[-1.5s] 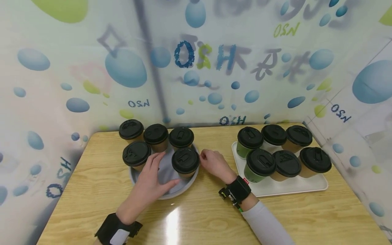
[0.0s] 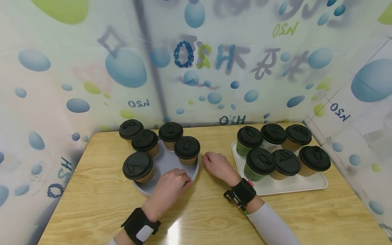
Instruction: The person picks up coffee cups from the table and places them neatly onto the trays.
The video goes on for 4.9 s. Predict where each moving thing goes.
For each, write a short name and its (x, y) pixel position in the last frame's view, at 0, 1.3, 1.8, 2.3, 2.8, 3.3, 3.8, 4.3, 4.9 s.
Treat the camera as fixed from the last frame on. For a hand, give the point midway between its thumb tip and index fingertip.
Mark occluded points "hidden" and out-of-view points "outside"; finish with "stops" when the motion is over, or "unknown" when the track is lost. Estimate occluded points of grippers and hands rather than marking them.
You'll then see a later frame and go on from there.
brown coffee cup with black lid: (132, 131) (132, 131) (132, 131) (132, 131) (132, 131) (133, 130) (133, 129) (129, 126) (121, 121)
brown coffee cup with black lid: (139, 168) (144, 176) stops
brown coffee cup with black lid: (146, 144) (139, 150) stops
brown coffee cup with black lid: (171, 135) (161, 135) stops
brown coffee cup with black lid: (187, 150) (184, 143) stops
left hand: (187, 184) (179, 170) (152, 146) (130, 128) (131, 120) (135, 124) (136, 126) (130, 122) (119, 116)

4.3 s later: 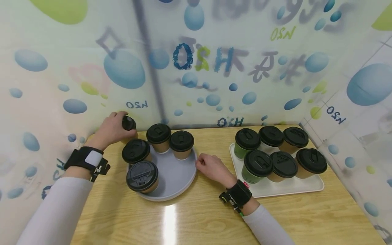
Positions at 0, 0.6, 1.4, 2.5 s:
brown coffee cup with black lid: (127, 127) (119, 122) (139, 121) (172, 154)
left hand: (128, 123) (117, 117) (138, 118) (175, 152)

